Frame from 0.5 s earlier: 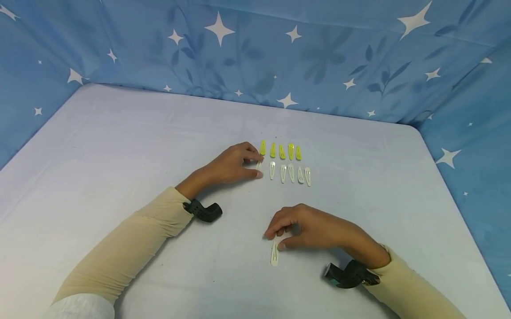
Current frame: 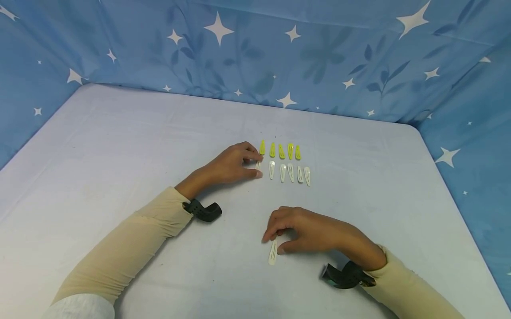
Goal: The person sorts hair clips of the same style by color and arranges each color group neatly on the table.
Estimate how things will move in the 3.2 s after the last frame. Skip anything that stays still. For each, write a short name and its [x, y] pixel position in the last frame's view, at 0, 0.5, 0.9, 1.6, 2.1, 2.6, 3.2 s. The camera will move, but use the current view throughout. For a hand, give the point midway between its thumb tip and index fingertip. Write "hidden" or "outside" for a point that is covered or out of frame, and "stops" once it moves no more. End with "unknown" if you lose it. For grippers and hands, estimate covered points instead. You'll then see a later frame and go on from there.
white snap hair clip: [273, 253] [266, 251] [264, 233] [270, 206] [277, 202] [291, 190] [314, 175]
right hand: [275, 249] [274, 249] [273, 233] [276, 207] [281, 204] [294, 188] [317, 170]

